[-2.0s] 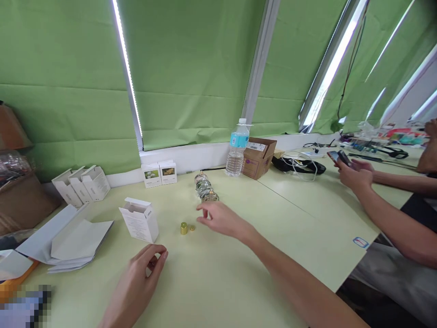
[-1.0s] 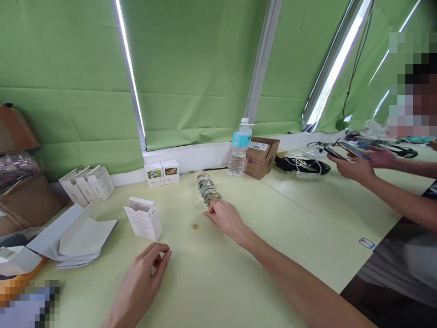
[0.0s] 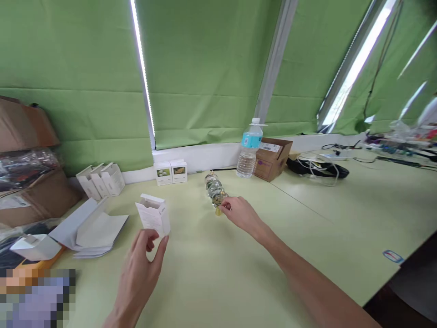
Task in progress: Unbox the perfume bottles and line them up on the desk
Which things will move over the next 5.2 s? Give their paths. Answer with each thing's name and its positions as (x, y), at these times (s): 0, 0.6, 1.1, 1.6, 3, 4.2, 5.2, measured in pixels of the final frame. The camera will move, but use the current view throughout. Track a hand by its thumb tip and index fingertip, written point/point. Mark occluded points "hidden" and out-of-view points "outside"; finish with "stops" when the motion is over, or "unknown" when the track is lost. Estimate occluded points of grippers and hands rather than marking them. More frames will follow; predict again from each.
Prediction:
white perfume box: (154, 216) (158, 219) (175, 229) (160, 245) stops
white cardboard box insert: hidden (170, 200) (196, 206) (195, 222) (166, 225) (99, 226) (100, 229)
left hand: (166, 240)/(158, 237) (164, 233)/(146, 214) (171, 245)/(163, 220) (190, 259)/(167, 219) (156, 240)/(145, 213) (76, 236)/(87, 213) (156, 233)/(153, 232)
right hand: (222, 207)/(223, 212) (195, 231)/(188, 221) (208, 208)/(213, 218) (213, 203)/(207, 206) (189, 240)/(183, 237) (190, 246)/(182, 245) (185, 251)/(177, 241)

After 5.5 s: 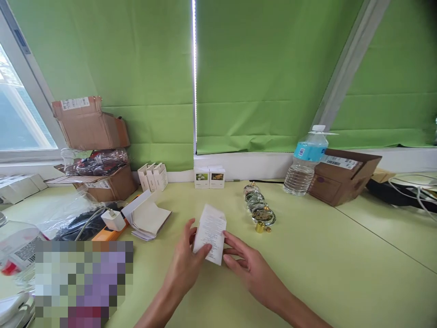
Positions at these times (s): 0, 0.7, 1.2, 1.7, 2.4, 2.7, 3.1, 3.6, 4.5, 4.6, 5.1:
white perfume box: (210, 234) (212, 226) (176, 190) (167, 177) stops
white perfume box: (202, 179) (202, 179) (202, 179) (202, 179) (200, 179) (200, 184) (210, 228) (211, 243) (218, 249) stops
left hand: (208, 243)/(200, 223) (213, 264)/(209, 258) (209, 269)/(211, 269) (206, 268)/(210, 267) (211, 266)/(209, 270) (210, 265)/(207, 271) (205, 242)/(196, 234) (218, 261)/(210, 229) (221, 269)/(212, 237) stops
right hand: (226, 256)/(222, 232) (214, 238)/(219, 212) (175, 198)/(183, 183) (166, 193)/(169, 189) (207, 186)/(200, 174) (208, 192)/(201, 187) (219, 229)/(211, 224) (225, 238)/(214, 241) (241, 244)/(233, 219) (240, 240)/(235, 218) (236, 257)/(223, 250)

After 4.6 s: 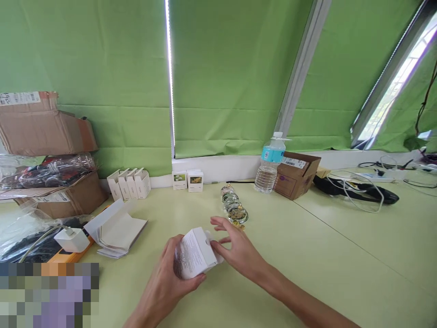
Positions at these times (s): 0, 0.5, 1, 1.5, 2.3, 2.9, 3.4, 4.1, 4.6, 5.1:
white perfume box: (195, 253) (194, 254) (204, 263) (204, 265) (206, 263) (209, 260) (210, 256) (207, 254) (206, 252) (190, 247)
left hand: (198, 272)/(187, 241) (199, 275)/(190, 240) (203, 282)/(197, 246) (204, 284)/(196, 246) (205, 286)/(198, 245) (206, 284)/(200, 243) (205, 283)/(199, 243) (203, 282)/(197, 241) (200, 281)/(194, 241) (187, 269)/(182, 236)
right hand: (216, 241)/(212, 220) (211, 259)/(199, 254) (215, 267)/(224, 271) (211, 271)/(221, 274) (210, 269)/(224, 267) (213, 269)/(229, 266) (215, 266)/(226, 263) (215, 261)/(225, 260) (213, 260)/(223, 258) (224, 238)/(224, 240)

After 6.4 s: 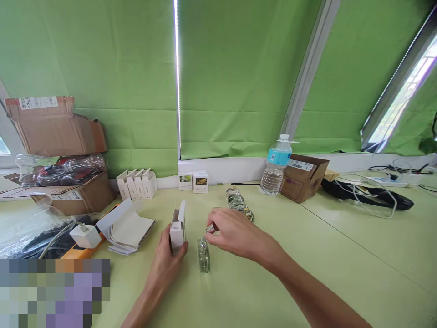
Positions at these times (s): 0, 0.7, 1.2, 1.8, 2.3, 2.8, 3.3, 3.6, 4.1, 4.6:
round glass perfume bottle: (203, 255) (203, 255) (200, 254) (197, 249) (198, 247) (196, 246) (196, 247) (197, 247) (198, 247) (201, 248)
silver perfume cap: (211, 229) (216, 263) (214, 266) (199, 267) (200, 266) (197, 267) stops
small silver spray nozzle: (202, 241) (202, 241) (201, 238) (197, 235) (197, 235) (196, 234) (197, 234) (198, 233) (199, 234) (213, 209)
right hand: (213, 234)/(215, 234) (219, 265)/(215, 247) (222, 273)/(220, 271) (206, 277)/(203, 273) (205, 270)/(204, 280) (199, 242)/(198, 233) (195, 239)/(196, 240) (197, 237)/(198, 241) (199, 237)/(199, 246) (217, 213)/(212, 217)

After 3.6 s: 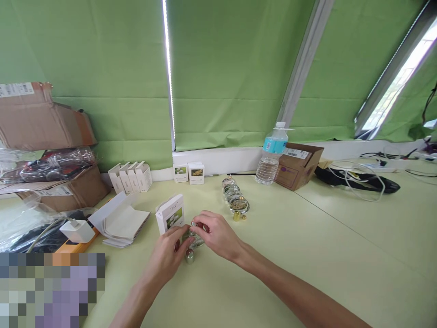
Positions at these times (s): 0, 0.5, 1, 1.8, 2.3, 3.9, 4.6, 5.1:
round glass perfume bottle: (193, 237) (194, 237) (197, 237) (195, 238) (197, 238) (245, 221) stops
silver perfume cap: (190, 257) (190, 257) (190, 257) (190, 257) (190, 257) (190, 256) (189, 254) (202, 264)
small silver spray nozzle: (193, 223) (194, 224) (209, 198) (211, 251) (246, 233) stops
left hand: (192, 237)/(194, 231) (193, 238)/(196, 238) (194, 239)/(197, 234) (194, 242)/(192, 232) (195, 242)/(193, 231) (195, 242)/(194, 243) (196, 258)/(195, 257) (195, 269)/(203, 243)
right hand: (192, 227)/(193, 231) (194, 227)/(195, 236) (210, 202)/(206, 206) (210, 256)/(215, 262) (210, 241)/(208, 223) (212, 252)/(210, 254) (217, 252)/(216, 247) (206, 273)/(206, 264)

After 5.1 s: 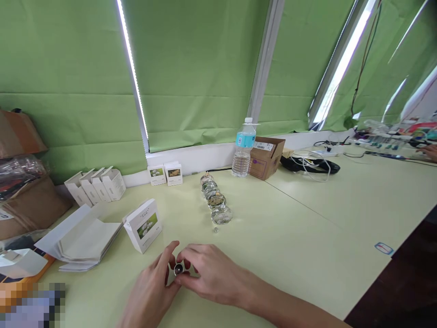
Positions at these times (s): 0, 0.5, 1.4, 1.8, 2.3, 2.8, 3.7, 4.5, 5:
white perfume box: (143, 226) (143, 226) (143, 226) (143, 226) (143, 226) (157, 230) (155, 233) hidden hidden
silver perfume cap: (179, 269) (229, 224) hidden hidden hidden hidden hidden hidden hidden
white cardboard box insert: hidden hidden hidden hidden hidden hidden (203, 210) (173, 254) (175, 236)
left hand: (172, 276)/(179, 246) (181, 265)/(180, 259) (177, 265)/(180, 261) (178, 266)/(179, 261) (149, 242)/(134, 235) (142, 245)/(148, 228) (154, 248)/(149, 226) (145, 238)/(152, 239) (160, 252)/(155, 229)
right hand: (180, 279)/(181, 269) (235, 227)/(237, 235) (229, 225)/(237, 231) (218, 241)/(225, 247) (206, 248)/(219, 258) (195, 242)/(190, 238) (220, 204)/(225, 218) (190, 249)/(187, 250) (196, 240)/(190, 240)

